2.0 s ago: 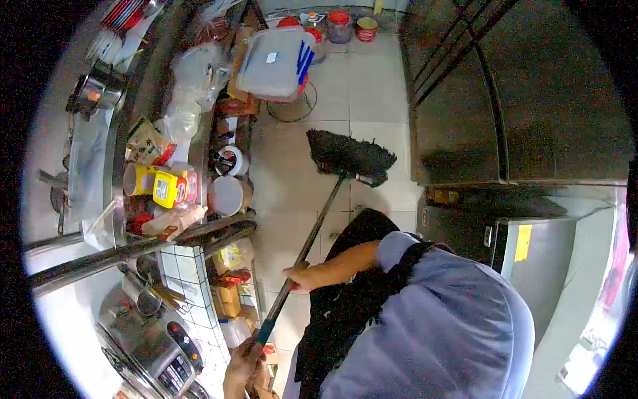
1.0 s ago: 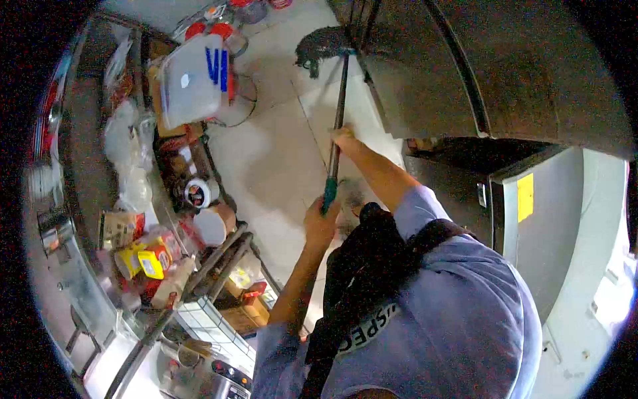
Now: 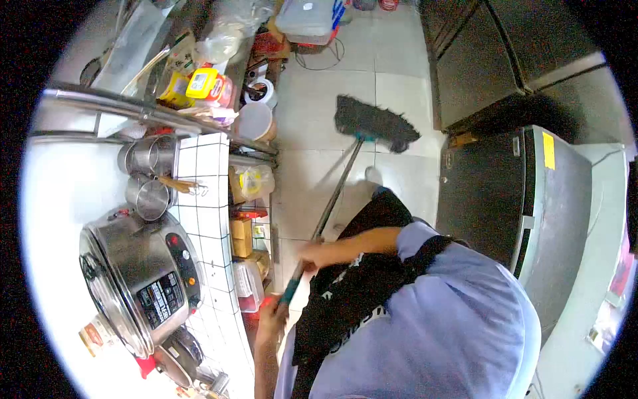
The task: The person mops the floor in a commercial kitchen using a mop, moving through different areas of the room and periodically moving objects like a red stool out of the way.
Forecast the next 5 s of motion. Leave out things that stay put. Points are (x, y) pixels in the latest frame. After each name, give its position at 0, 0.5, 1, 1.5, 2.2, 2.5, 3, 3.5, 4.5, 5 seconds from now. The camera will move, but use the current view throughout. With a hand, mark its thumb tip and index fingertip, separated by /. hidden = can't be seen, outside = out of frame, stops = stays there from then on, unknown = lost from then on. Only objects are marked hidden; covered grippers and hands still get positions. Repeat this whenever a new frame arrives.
flat mop with metal handle and teal grip: (334, 198) (319, 190) (315, 94) (307, 172) (280, 300) (296, 273) (380, 186) (370, 269) (344, 331) (402, 318)
left hand: (286, 305)/(287, 301) (293, 309)/(290, 304) (302, 152)/(304, 158) (295, 261)/(296, 266) (254, 394)/(249, 388) (253, 376)/(246, 366) (361, 272)/(357, 264) (319, 344)/(318, 328) (289, 396)/(286, 388) (355, 381)/(358, 372)
right hand: (295, 259)/(297, 260) (303, 265)/(306, 265) (302, 126)/(304, 133) (302, 204)/(307, 210) (269, 317)/(271, 317) (277, 300)/(279, 299) (367, 196)/(378, 187) (346, 287)/(361, 277) (314, 348)/(316, 347) (384, 303)/(393, 299)

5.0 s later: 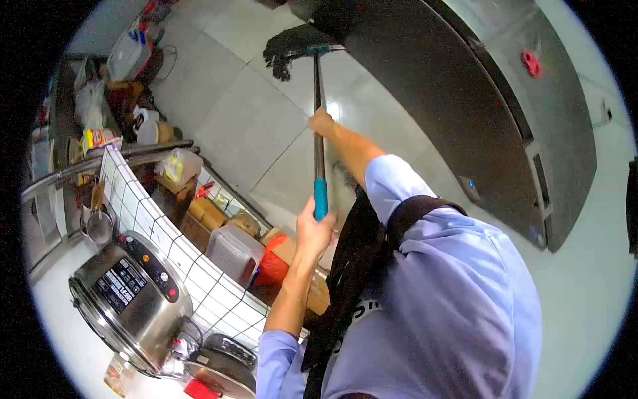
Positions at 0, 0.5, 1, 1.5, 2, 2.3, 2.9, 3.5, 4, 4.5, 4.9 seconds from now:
flat mop with metal handle and teal grip: (318, 95) (358, 247) (341, 305) (285, 309) (216, 239) (212, 214) (310, 295) (356, 333) (347, 297) (379, 233) (408, 282)
left hand: (335, 217)/(328, 201) (333, 358)/(326, 340) outside/(305, 391) outside (268, 314)/(265, 303) (248, 258)/(254, 258) (350, 357)/(354, 355) (385, 397)/(376, 394) (373, 374)/(361, 368) (411, 315)/(397, 300) (398, 354)/(392, 342)
right hand: (315, 120)/(325, 110) (337, 265)/(336, 259) (316, 294)/(321, 292) (279, 289)/(281, 292) (239, 246)/(242, 244) (227, 215)/(232, 208) (326, 299)/(328, 288) (361, 343)/(363, 341) (348, 315)/(350, 315) (372, 228)/(373, 217) (393, 278)/(400, 266)

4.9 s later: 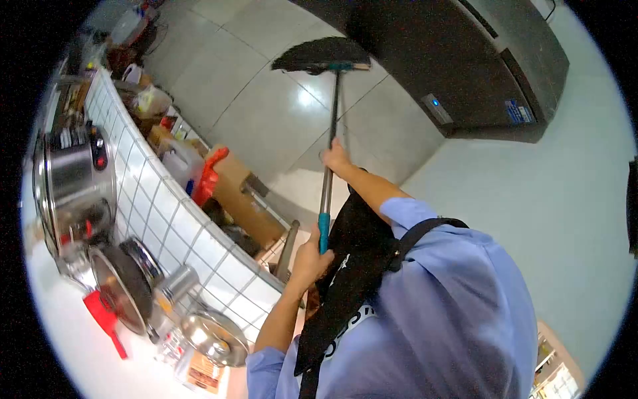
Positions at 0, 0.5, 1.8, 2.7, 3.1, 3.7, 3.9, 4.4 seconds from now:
flat mop with metal handle and teal grip: (333, 125) (355, 242) (351, 133) (362, 301) (353, 301) (381, 236) (385, 245) (375, 328)
left hand: (329, 251)/(316, 225) (304, 379)/(294, 357) (369, 257)/(348, 236) (365, 396)/(352, 388) (348, 397)/(337, 395) (360, 322)/(350, 316) (376, 327)/(364, 321) (388, 386)/(379, 384)
right hand: (325, 150)/(336, 138) (319, 252)/(339, 243) (333, 157)/(343, 147) (346, 315)/(350, 310) (336, 328)/(337, 329) (366, 229)/(363, 233) (375, 224)/(376, 224) (366, 311)/(367, 311)

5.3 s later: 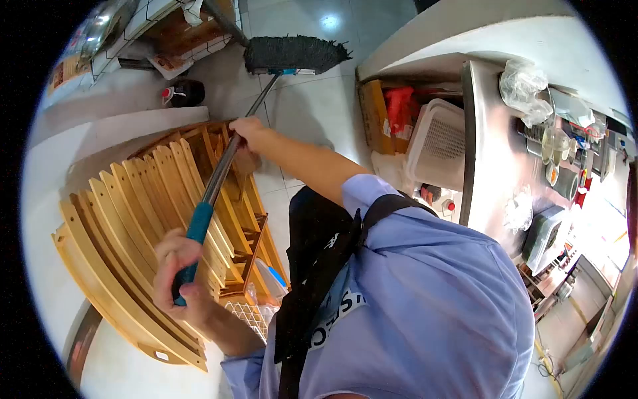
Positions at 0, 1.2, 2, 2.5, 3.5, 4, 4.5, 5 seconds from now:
flat mop with metal handle and teal grip: (254, 108) (298, 342) (335, 271) (353, 306) outside (304, 304) (310, 329) (339, 376)
left hand: (198, 285)/(173, 241) outside (318, 395)/(321, 391) outside/(346, 393) outside (342, 378)/(344, 379) (332, 389)/(331, 389) outside
right hand: (231, 126)/(234, 127) (283, 275)/(283, 278) (305, 221)/(306, 222) (321, 255)/(323, 257) (318, 368)/(320, 364) (305, 252)/(307, 253) (307, 285)/(308, 283) (336, 350)/(335, 350)

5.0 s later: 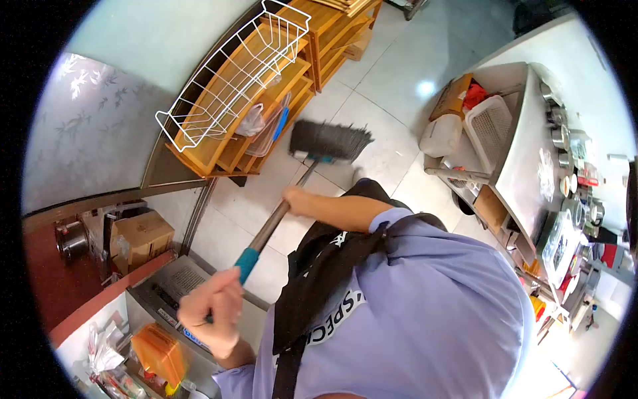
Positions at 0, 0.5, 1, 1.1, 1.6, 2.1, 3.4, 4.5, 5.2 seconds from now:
flat mop with metal handle and teal grip: (302, 181) (343, 228) (432, 146) (436, 150) (436, 228) (359, 325) (259, 352) (240, 308) outside
right hand: (288, 207)/(287, 204) (263, 216)/(264, 212) (378, 132)/(377, 134) (392, 138)/(390, 140) (404, 202)/(404, 205) (360, 266)/(359, 266) (271, 325)/(272, 326) (252, 289)/(255, 286) (363, 365)/(369, 361)

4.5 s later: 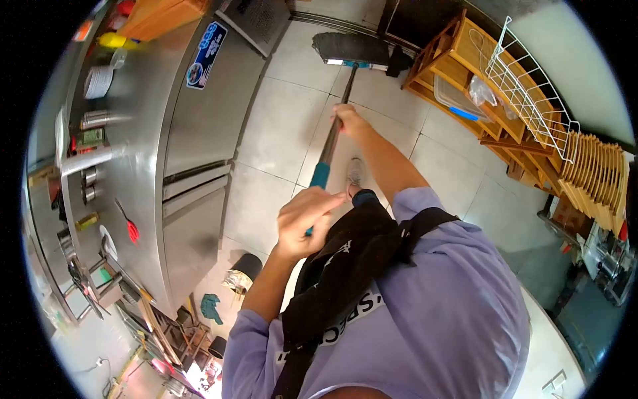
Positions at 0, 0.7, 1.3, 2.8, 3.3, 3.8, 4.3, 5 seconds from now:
flat mop with metal handle and teal grip: (345, 99) (252, 335) (209, 347) (218, 256) (232, 330) (235, 339) (265, 368) (278, 343)
left hand: (331, 210)/(337, 198) outside outside (231, 329)/(226, 322) (257, 395)/(250, 388) (249, 398)/(240, 397) outside outside
right hand: (333, 106)/(332, 108) (258, 276)/(262, 279) (226, 291)/(222, 289) (242, 238)/(242, 241) (249, 322)/(250, 319) (251, 311)/(252, 310) (266, 327)/(268, 325) (270, 289)/(271, 289)

